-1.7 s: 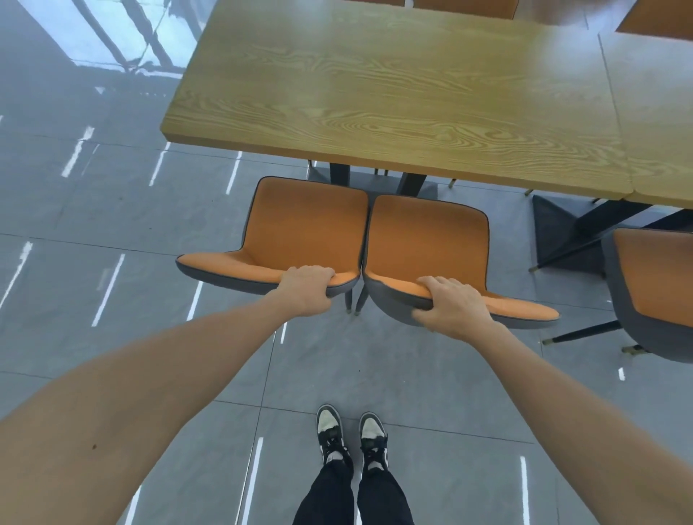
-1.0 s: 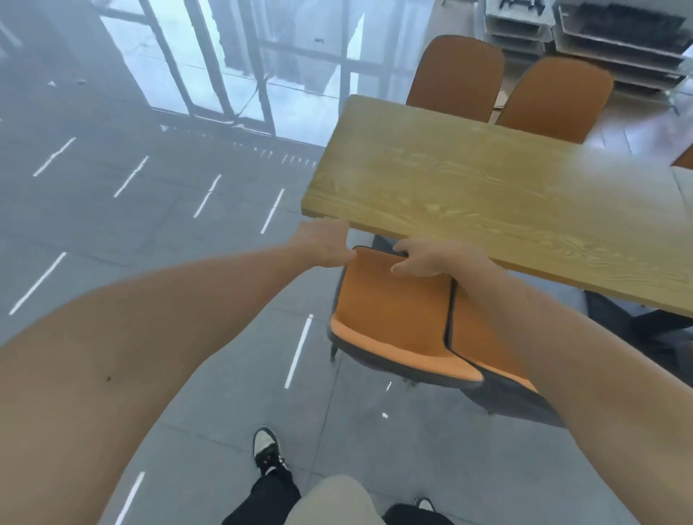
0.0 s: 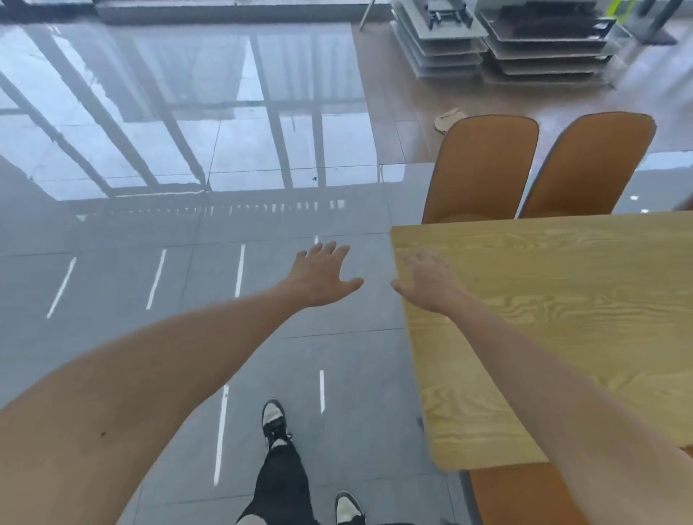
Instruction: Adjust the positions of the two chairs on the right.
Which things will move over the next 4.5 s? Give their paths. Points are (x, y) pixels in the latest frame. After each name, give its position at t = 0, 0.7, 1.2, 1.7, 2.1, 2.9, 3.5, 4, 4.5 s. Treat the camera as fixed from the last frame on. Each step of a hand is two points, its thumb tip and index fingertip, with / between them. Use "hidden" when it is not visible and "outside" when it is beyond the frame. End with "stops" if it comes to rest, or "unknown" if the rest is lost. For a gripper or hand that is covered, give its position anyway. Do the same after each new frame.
orange chair with grey back: (481, 171) (481, 171) (481, 171) (481, 171) (481, 171) (521, 163) (529, 152) (545, 129) (568, 110)
orange chair with grey back: (590, 166) (590, 166) (590, 166) (590, 166) (590, 166) (591, 200) (583, 221) (575, 239) (563, 258)
left hand: (360, 279)/(344, 246) (429, 128)/(434, 125) (508, 87)/(519, 90) (568, 89)/(591, 96) (581, 108)/(612, 119) (588, 126)/(578, 135) (588, 125)/(578, 135) (583, 124)/(582, 138) (637, 107)/(643, 124)
right hand: (393, 282)/(400, 251) (447, 143)/(465, 147) (520, 111)/(530, 123) (560, 120)/(572, 136) (558, 121)/(567, 147) (505, 122)/(512, 124) (508, 122)/(509, 125) (528, 114)/(531, 126) (609, 112)/(610, 131)

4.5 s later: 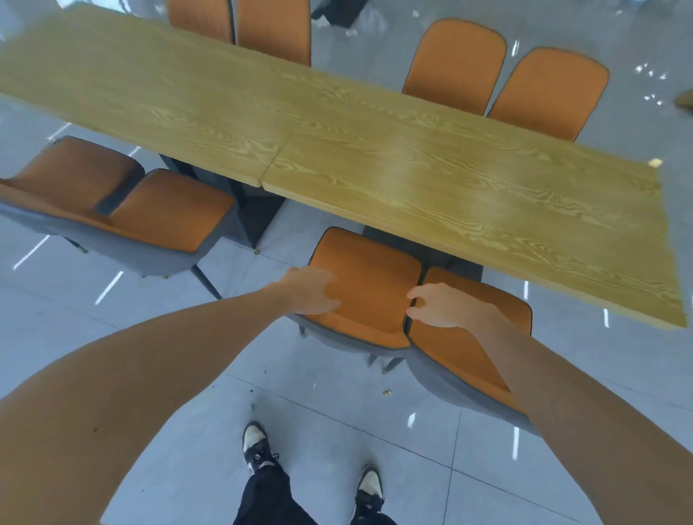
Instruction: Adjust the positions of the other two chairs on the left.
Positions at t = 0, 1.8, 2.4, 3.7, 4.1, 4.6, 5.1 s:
orange chair with grey back: (168, 222) (168, 222) (159, 222) (149, 221) stops
left hand: (338, 302)/(331, 286) outside outside outside stops
right hand: (409, 307)/(408, 292) outside outside outside outside outside outside

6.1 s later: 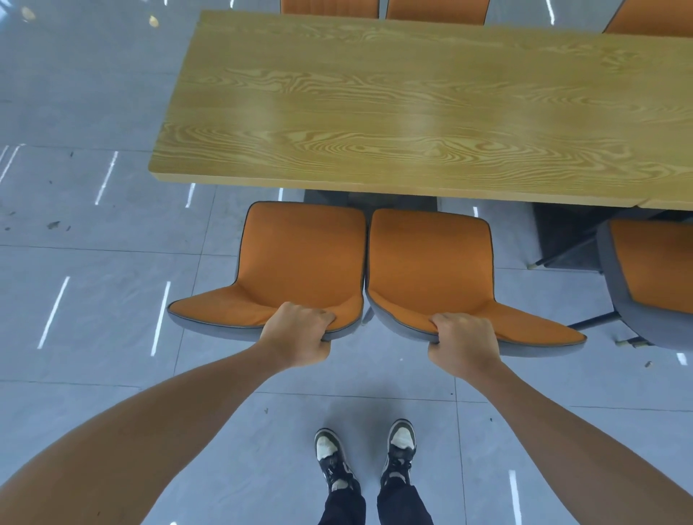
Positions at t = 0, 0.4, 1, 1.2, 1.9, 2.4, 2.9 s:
left hand: (309, 341)/(309, 339) (313, 341)/(313, 340) (315, 339)/(316, 338) (313, 340)/(317, 337) (362, 328)/(318, 336) (361, 323)/(319, 337) (359, 319)/(323, 338)
right hand: (453, 356)/(449, 350) (455, 362)/(452, 357) (454, 351)/(453, 346) (438, 343)/(433, 328) (409, 322)/(434, 339) stops

